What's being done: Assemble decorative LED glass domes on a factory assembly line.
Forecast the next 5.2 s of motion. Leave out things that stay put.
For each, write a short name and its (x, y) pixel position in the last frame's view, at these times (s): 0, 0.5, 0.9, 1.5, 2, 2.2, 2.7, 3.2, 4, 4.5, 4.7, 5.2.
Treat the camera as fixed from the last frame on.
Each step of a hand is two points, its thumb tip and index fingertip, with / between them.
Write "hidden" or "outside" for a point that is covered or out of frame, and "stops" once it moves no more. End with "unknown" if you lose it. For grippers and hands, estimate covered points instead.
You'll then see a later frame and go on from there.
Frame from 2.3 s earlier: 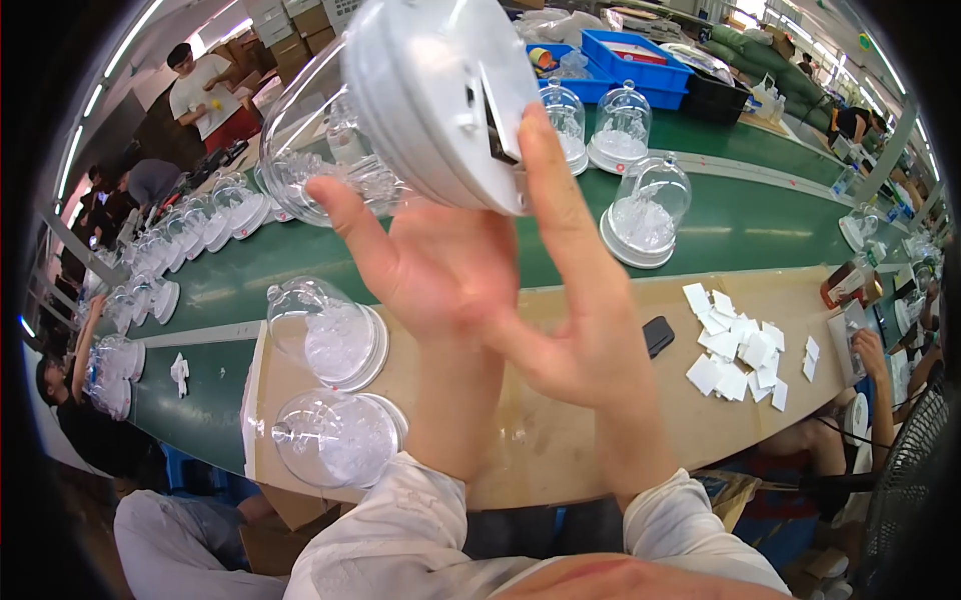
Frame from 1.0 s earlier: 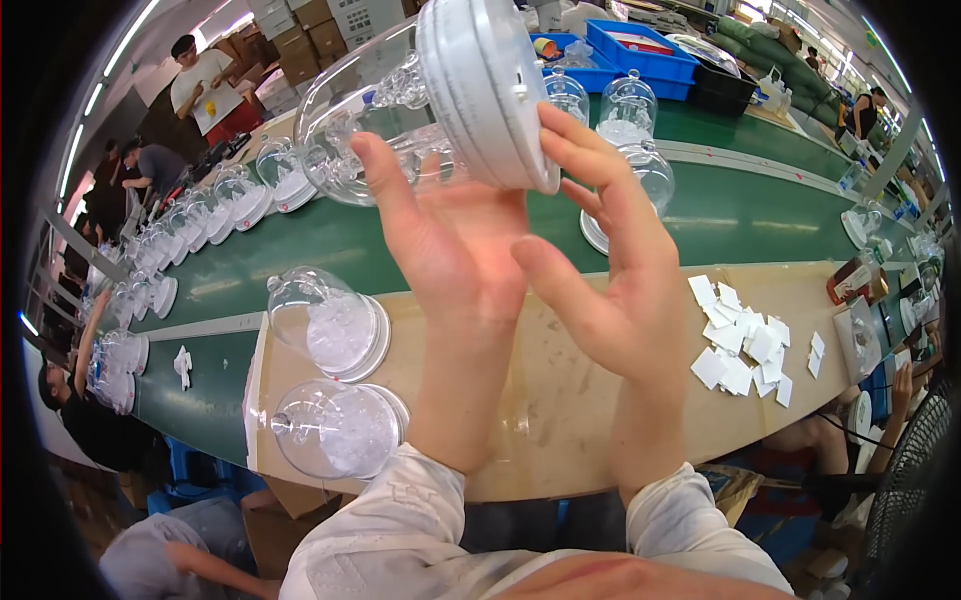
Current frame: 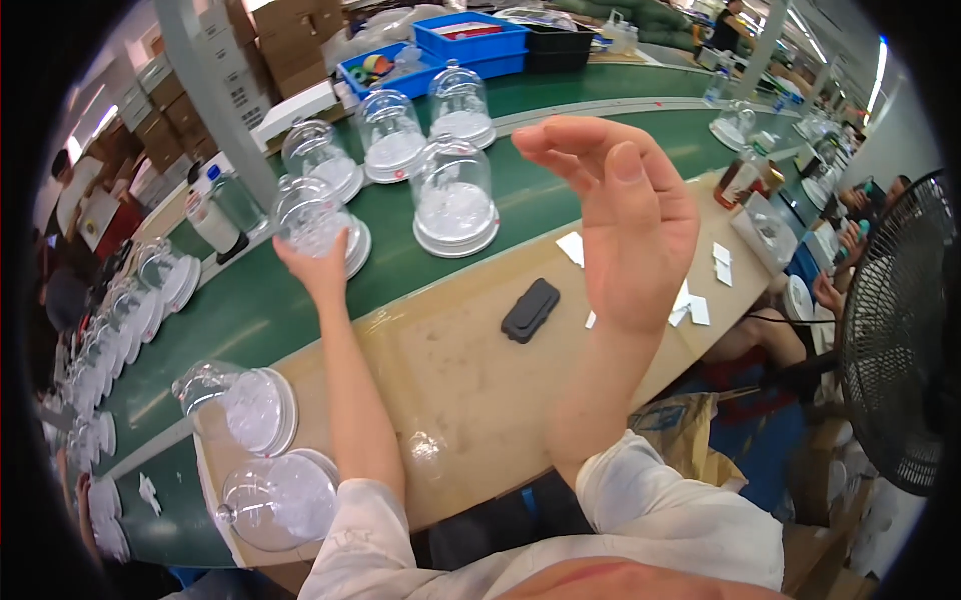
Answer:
clear LED dome with white base: (320, 225) (187, 314) stops
clear LED dome with white base and red sticker: (453, 196) (453, 196) (440, 204) (433, 206) (377, 156) (351, 150) (332, 141) (271, 161) (265, 173) (270, 179) (299, 166) (290, 169)
white square battery cover: (572, 247) (572, 247) (581, 243) (560, 207) (503, 141) (489, 150) (500, 143) (467, 192) (418, 172) (412, 182) (406, 181) (423, 174)
left hand: (342, 230)/(274, 232) (413, 192)/(362, 168) (469, 226)/(395, 182) (450, 220)/(378, 178) (331, 164)/(356, 153) (275, 172)/(332, 128) (286, 181)/(344, 141) (274, 164)/(332, 111) (265, 183)/(322, 123) (266, 176)/(328, 116) stops
right hand: (633, 149)/(560, 128) (564, 209)/(565, 202) (581, 249)/(593, 226) (557, 217)/(559, 209) (535, 136)/(514, 124) (537, 149)/(535, 131) (535, 150)/(535, 133) (513, 205)/(507, 169) (518, 161)/(509, 121) (504, 166)/(496, 129) (500, 165)/(498, 130) (509, 158)/(498, 138)

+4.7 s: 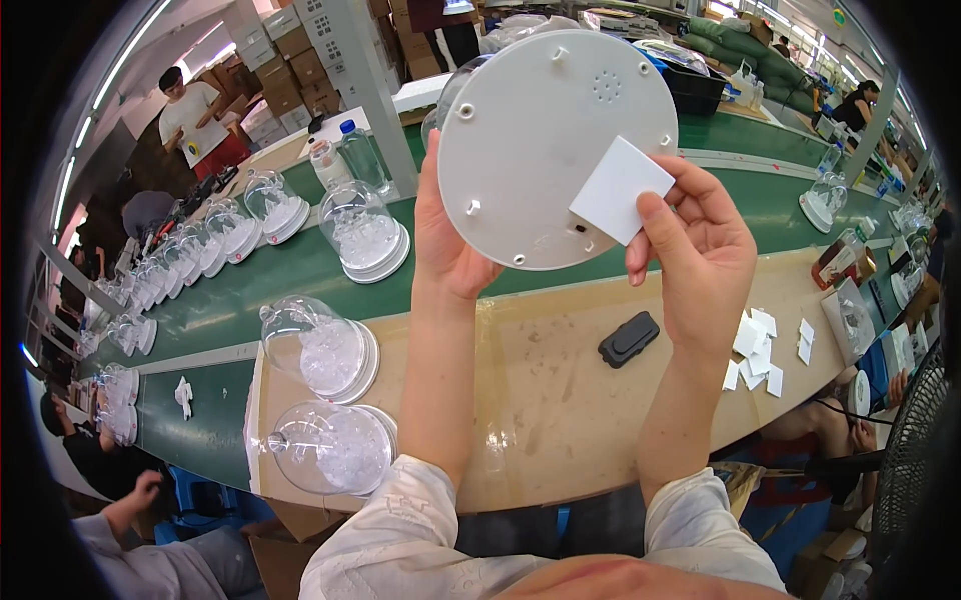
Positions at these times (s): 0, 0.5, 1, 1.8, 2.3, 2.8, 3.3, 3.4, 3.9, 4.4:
clear LED dome with white base and red sticker: (553, 147) (549, 148) (553, 151) (559, 156) (553, 156) (533, 149) (540, 150) (551, 155) (543, 153) (518, 205)
white square battery cover: (622, 190) (616, 188) (617, 187) (619, 200) (612, 194) (595, 183) (595, 185) (599, 192) hidden hidden
left hand: (423, 143)/(497, 109) (423, 144)/(495, 112) (424, 137)/(508, 113) (439, 146)/(504, 111) (408, 144)/(504, 115) (402, 141)/(482, 95) (402, 146)/(473, 106) (403, 147)/(474, 109) (481, 138)/(504, 130) (527, 214)/(449, 189)
right hand: (650, 195)/(650, 164) (654, 191)/(645, 170) (655, 192)/(658, 165) (674, 177)/(656, 189) (651, 194)/(657, 171) (633, 207)/(645, 179) (632, 197)/(655, 171) (634, 187)/(653, 152) (651, 171)/(662, 146) (711, 169)/(706, 142)

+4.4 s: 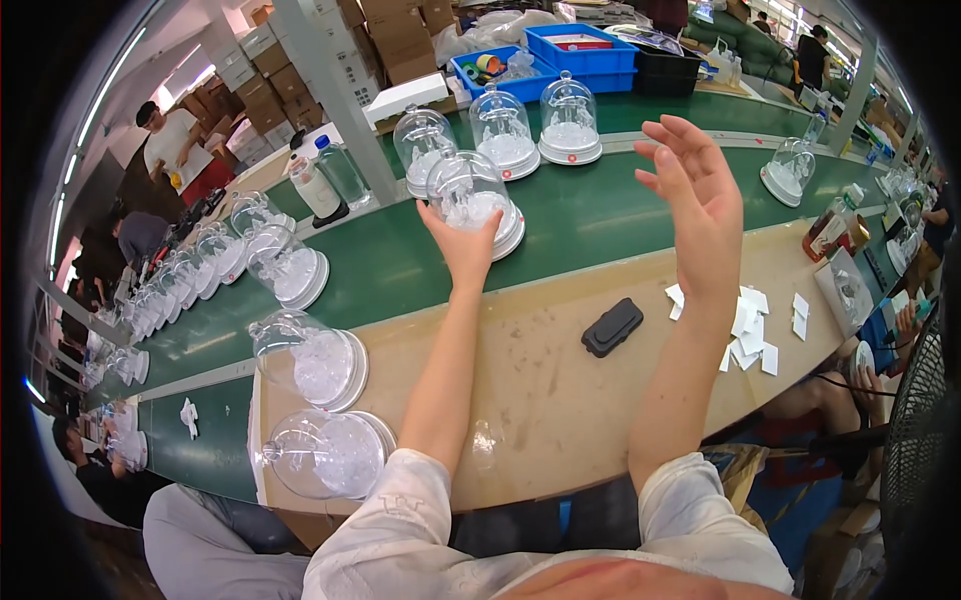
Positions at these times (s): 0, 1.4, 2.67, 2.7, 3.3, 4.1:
clear LED dome with white base and red sticker: (475, 206) (437, 336) stops
white square battery cover: hidden (677, 340) (666, 360) (657, 362) (605, 365) (608, 370)
left hand: (502, 211)/(423, 194) (527, 315)/(544, 315) (599, 360)/(606, 354) (601, 364)/(607, 355) (609, 378)/(611, 358) (610, 384)/(614, 367)
right hand: (669, 147)/(665, 120) (663, 348)/(693, 323) (689, 360)/(686, 358) (682, 361)/(679, 359) (629, 373)/(624, 367) (631, 371)/(624, 370)

